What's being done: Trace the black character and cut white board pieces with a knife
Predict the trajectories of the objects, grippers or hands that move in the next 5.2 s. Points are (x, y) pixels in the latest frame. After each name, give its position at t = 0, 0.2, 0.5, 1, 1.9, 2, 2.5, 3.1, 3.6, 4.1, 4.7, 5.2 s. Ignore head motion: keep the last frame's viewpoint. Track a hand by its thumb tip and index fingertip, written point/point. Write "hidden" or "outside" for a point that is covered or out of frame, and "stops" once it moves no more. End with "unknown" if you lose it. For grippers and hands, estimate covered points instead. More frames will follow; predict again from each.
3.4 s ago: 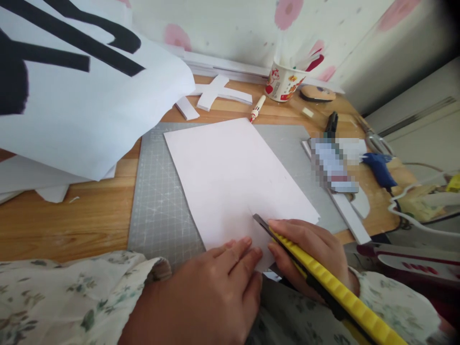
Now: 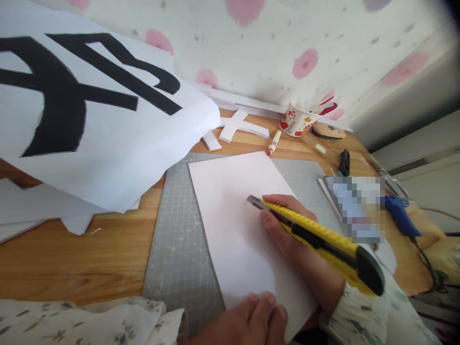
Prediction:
yellow utility knife: (316, 238) (316, 239) (313, 242) (317, 257) (342, 300) (346, 306) outside outside outside outside outside outside
white foam board sheet: hidden hidden hidden (249, 229) (252, 229) (252, 230) (255, 229) (256, 227) (259, 228) (262, 232) (261, 234) (269, 245)
right hand: (264, 211)/(262, 203) (264, 211)/(262, 204) (263, 213)/(260, 206) (266, 222)/(263, 213) (279, 246)/(275, 236) (282, 250)/(276, 240) (294, 275)/(289, 266) (313, 314)/(308, 301) outside/(328, 344) outside outside outside

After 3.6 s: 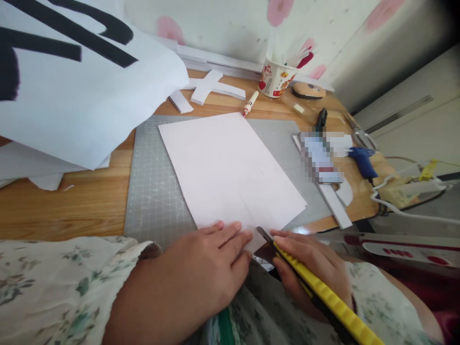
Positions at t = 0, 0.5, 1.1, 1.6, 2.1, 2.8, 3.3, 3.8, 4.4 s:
yellow utility knife: (320, 291) (325, 308) (313, 322) (312, 331) (390, 327) (383, 261) (415, 218) (320, 127) (373, 209)
white foam board sheet: (228, 177) (228, 177) (228, 179) (230, 183) (236, 184) (248, 189) (260, 180) (209, 224) (207, 206)
left hand: (236, 256)/(248, 249) (232, 253)/(252, 246) (238, 265)/(252, 247) (243, 271)/(245, 266) (248, 280)/(248, 273) (252, 261)/(264, 230) (177, 158)/(176, 140) outside/(170, 324) (142, 252)/(157, 194)
right hand: (280, 254)/(275, 244) (289, 268)/(282, 261) (275, 271)/(279, 269) (274, 274)/(283, 271) (316, 268)/(316, 252) (338, 226)/(323, 215) (359, 176)/(337, 169) (283, 128)/(275, 130) (323, 201)/(303, 195)

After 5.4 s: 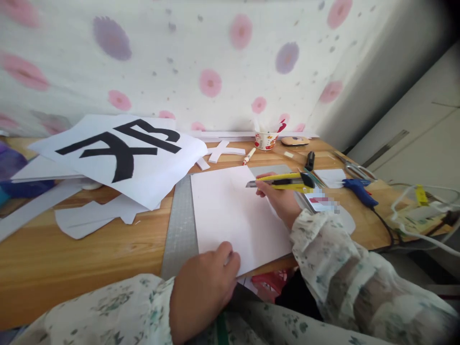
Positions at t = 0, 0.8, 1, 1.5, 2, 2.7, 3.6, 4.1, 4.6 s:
yellow utility knife: (282, 181) (277, 212) (276, 214) (275, 218) (277, 233) (280, 247) (285, 264) (291, 278) (305, 271)
white foam board sheet: (239, 216) (233, 223) (232, 221) (231, 219) (231, 218) (232, 219) (231, 216) stops
left hand: (223, 278)/(233, 268) (260, 292)/(265, 276) (259, 282)/(265, 270) (261, 271)/(267, 263) (265, 277)/(273, 272) (258, 288)/(251, 299) (258, 281)/(252, 293) (260, 282)/(252, 290) (261, 288)/(253, 296)
right hand: (256, 181)/(257, 181) (246, 202)/(247, 198) (246, 203)/(246, 200) (247, 205)/(246, 201) (248, 217)/(248, 209) (252, 226)/(250, 218) (256, 236)/(252, 228) (262, 249)/(256, 235) (267, 239)/(263, 231)

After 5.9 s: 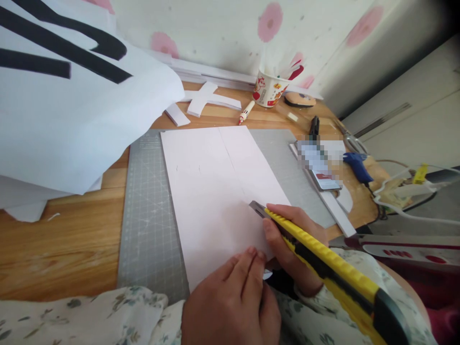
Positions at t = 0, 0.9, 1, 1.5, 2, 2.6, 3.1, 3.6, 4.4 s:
yellow utility knife: (329, 269) (329, 292) (330, 293) (332, 305) (332, 304) (347, 334) outside (353, 320) (329, 270)
left hand: (258, 301)/(261, 289) (260, 306)/(258, 282) (261, 307)/(260, 282) (262, 307)/(265, 282) (259, 313)/(260, 292) (260, 314)/(261, 292) (259, 311)/(258, 289) (246, 315)/(256, 292) (244, 315)/(257, 300)
right hand: (270, 218)/(267, 211) (270, 231)/(270, 226) (270, 234)/(271, 228) (275, 243)/(273, 235) (275, 244)/(274, 236) (288, 261)/(282, 252) (295, 285)/(290, 277) (302, 265)/(301, 256) (271, 218)/(272, 210)

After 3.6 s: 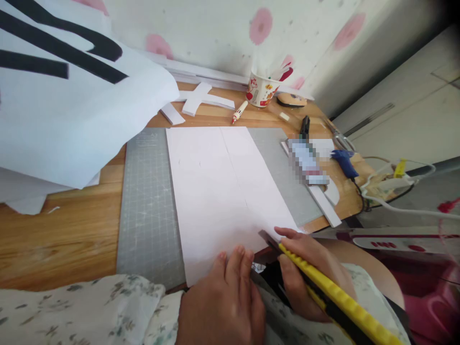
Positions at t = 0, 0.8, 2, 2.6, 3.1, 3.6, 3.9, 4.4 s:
yellow utility knife: (327, 290) (309, 251) (319, 267) (313, 264) (302, 270) (305, 280) (305, 286) (311, 301)
left hand: (239, 299)/(247, 279) (237, 300)/(248, 286) (239, 301)/(251, 281) (239, 302)/(253, 284) (239, 304)/(255, 282) (241, 303)/(251, 277) (243, 302)/(252, 277) (248, 301)/(254, 278)
right hand: (287, 248)/(285, 240) (260, 209)/(261, 201) (267, 220)/(265, 214) (262, 218)/(261, 211) (257, 222)/(258, 216) (261, 232)/(261, 224) (266, 240)/(264, 229) (273, 252)/(267, 242)

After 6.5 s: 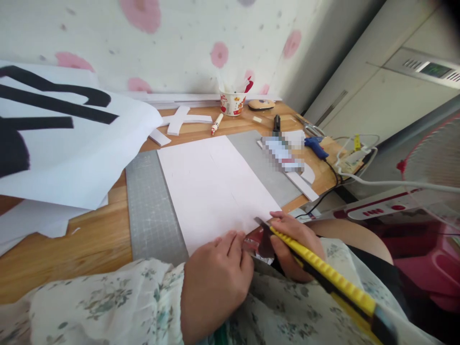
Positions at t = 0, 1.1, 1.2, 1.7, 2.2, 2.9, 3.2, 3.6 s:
yellow utility knife: hidden (282, 226) (284, 227) (293, 248) (306, 272) (298, 176) (294, 177) (304, 188)
left hand: (242, 256)/(244, 253) (245, 263)/(246, 255) (245, 265)/(246, 255) (241, 274)/(243, 264) (243, 267)/(245, 257) (178, 226)/(182, 212) (184, 211)/(173, 194) (204, 219)/(198, 199)

